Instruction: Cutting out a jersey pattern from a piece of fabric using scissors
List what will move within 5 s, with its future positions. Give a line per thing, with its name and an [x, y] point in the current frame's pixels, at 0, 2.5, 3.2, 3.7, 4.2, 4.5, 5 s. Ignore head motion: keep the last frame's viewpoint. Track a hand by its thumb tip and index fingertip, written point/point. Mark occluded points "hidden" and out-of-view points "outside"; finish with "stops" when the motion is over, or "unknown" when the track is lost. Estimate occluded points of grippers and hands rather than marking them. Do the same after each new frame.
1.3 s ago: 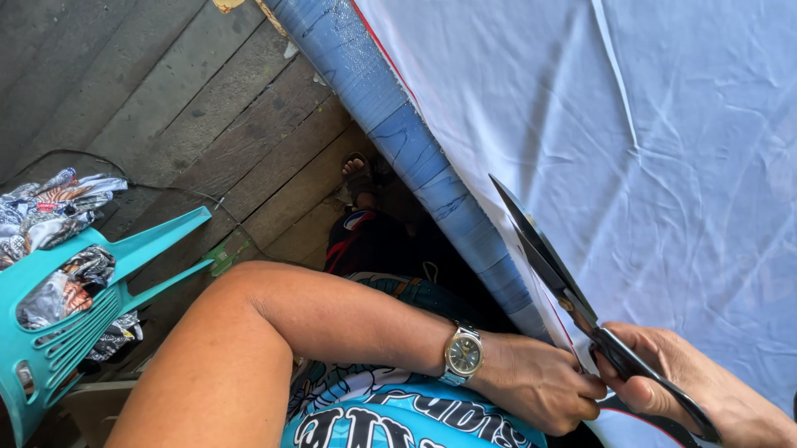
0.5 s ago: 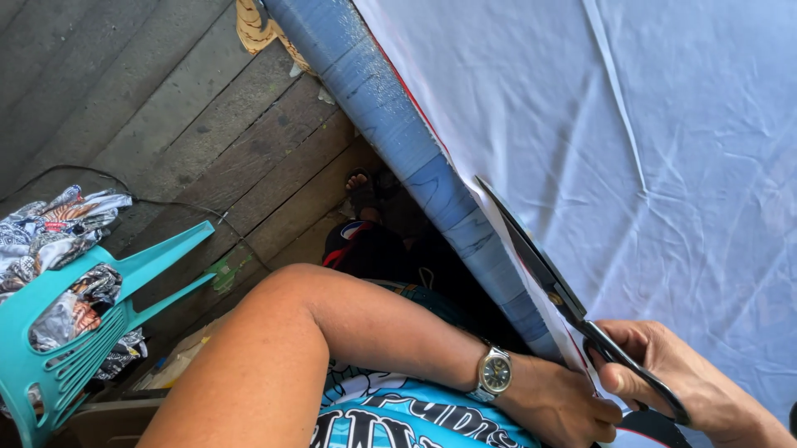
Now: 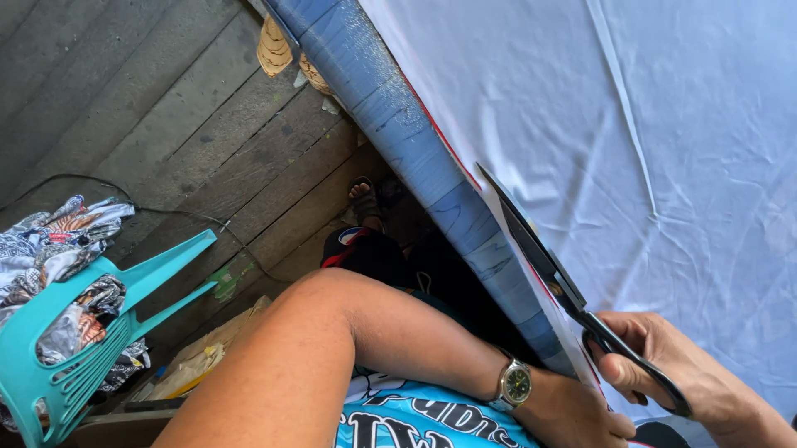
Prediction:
black tailor's scissors: [563, 294] [539, 202] [507, 183] [500, 184] [489, 174] [477, 155] [468, 106]
long white fabric strip with red and black stripes: [575, 351] [529, 274] [529, 274] [405, 70] [387, 61] [373, 53] [354, 25]
right hand: [603, 365]/[621, 379] [605, 265]/[581, 289] [541, 243]/[557, 277] [533, 242]/[561, 263] [523, 231]/[553, 254] [503, 217]/[531, 241] [490, 171]/[537, 195]

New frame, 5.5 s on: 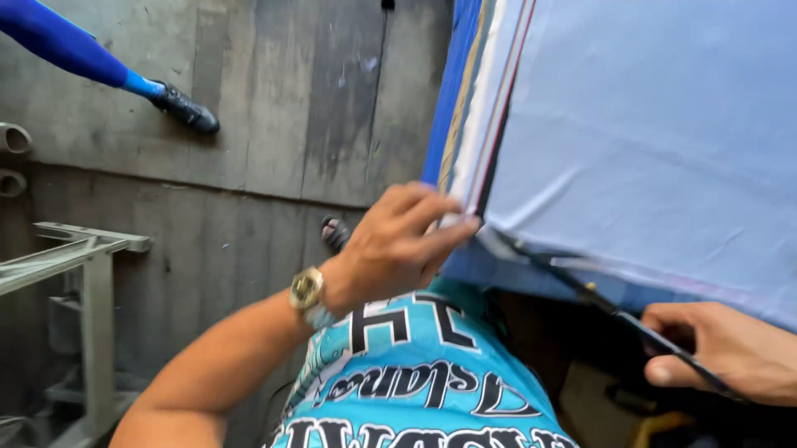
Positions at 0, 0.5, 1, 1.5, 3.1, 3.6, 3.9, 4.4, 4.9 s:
black tailor's scissors: [590, 294] [505, 378] [465, 358] [448, 348] [465, 302] [488, 247] [500, 212] [508, 188] [507, 160]
long white fabric strip with red and black stripes: [468, 205] [466, 215] [466, 210] [464, 203] [463, 182] stops
left hand: [461, 237]/[476, 229] [473, 231]/[471, 228] [481, 221]/[482, 215] [475, 214]/[478, 211] [469, 197]/[468, 203] [469, 197]/[464, 203] [469, 188]/[456, 200] [469, 188]/[452, 192] [461, 196]/[445, 197]
right hand: [643, 373]/[663, 365] outside [476, 402]/[457, 424] [451, 391]/[438, 408] [447, 361]/[452, 365] [485, 282]/[473, 321] [513, 243]/[476, 293] [509, 217]/[483, 263] [505, 187]/[485, 239]

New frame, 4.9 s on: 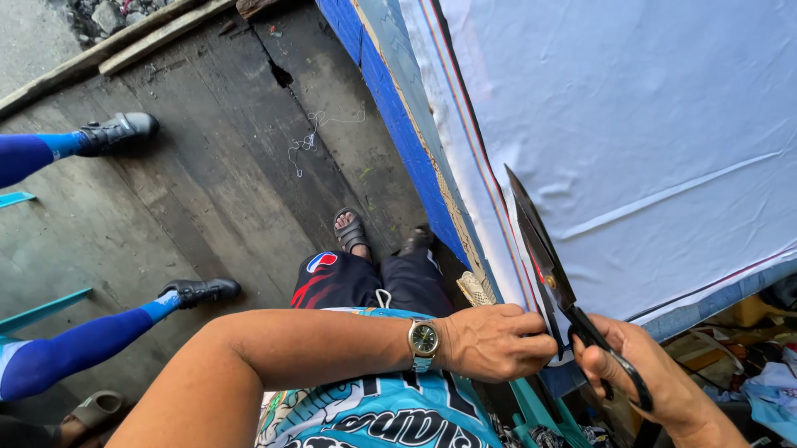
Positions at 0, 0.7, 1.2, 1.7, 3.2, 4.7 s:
black tailor's scissors: [557, 284] [556, 257] [542, 240] [530, 210] [491, 113] outside
long white fabric strip with red and black stripes: [513, 280] [479, 209] [484, 229] [485, 224] [487, 222] [485, 215]
left hand: [551, 357]/[534, 355] [508, 223]/[514, 215] [495, 209]/[507, 195] [492, 211]/[496, 198] [484, 218]/[471, 223] [490, 208]/[468, 211]
right hand: [589, 345]/[586, 362] [595, 310]/[595, 337] [569, 293]/[582, 314] [559, 260]/[569, 289] [518, 156]/[529, 198] outside/[483, 54]

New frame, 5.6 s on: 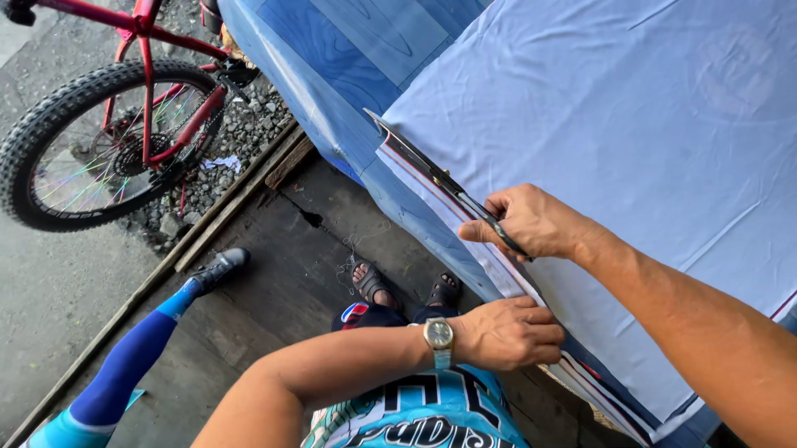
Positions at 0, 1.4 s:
black tailor's scissors: [448, 187] [616, 371]
long white fabric strip with red and black stripes: [523, 294] [651, 224]
left hand: [552, 351]/[544, 351] [404, 120]/[417, 101]
right hand: [458, 233]/[504, 232] [585, 400]/[557, 396]

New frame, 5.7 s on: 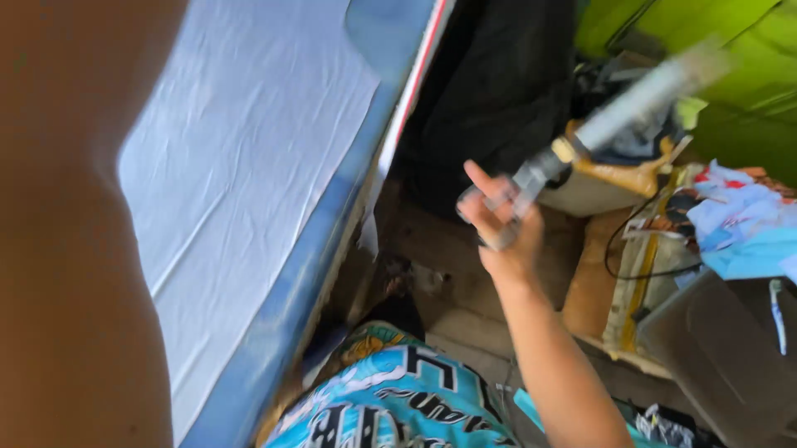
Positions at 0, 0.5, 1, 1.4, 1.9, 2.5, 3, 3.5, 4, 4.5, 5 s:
black tailor's scissors: [564, 151] outside outside outside outside outside outside outside outside outside outside

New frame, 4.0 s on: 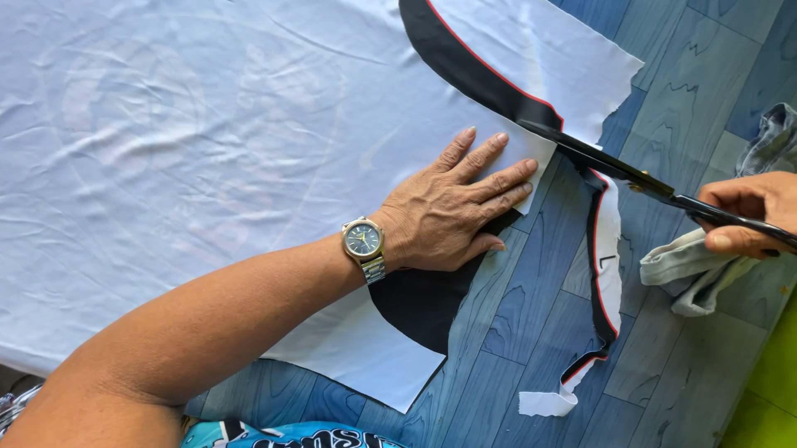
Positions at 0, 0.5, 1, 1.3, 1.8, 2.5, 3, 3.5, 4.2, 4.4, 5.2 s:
black tailor's scissors: [643, 184] [628, 182] [601, 180] [588, 173] [565, 160] [582, 167] [587, 177] [576, 168] [563, 168] [560, 164] [554, 167]
left hand: [506, 246]/[532, 186] [505, 248]/[531, 188] [501, 248]/[529, 186] [502, 247]/[529, 187] [503, 248]/[528, 187] [500, 246]/[526, 187] [500, 248]/[524, 186] [504, 249]/[526, 184] [503, 249]/[526, 183] [503, 248]/[528, 184] outside
right hand: [700, 246]/[725, 239] [675, 247]/[706, 239] [644, 247]/[679, 239] [621, 238]/[663, 234] [594, 224]/[624, 226] [619, 243]/[641, 242] [620, 245]/[662, 239] [599, 239]/[664, 221] [574, 244]/[616, 228] [576, 237]/[626, 230] [564, 236]/[598, 239]

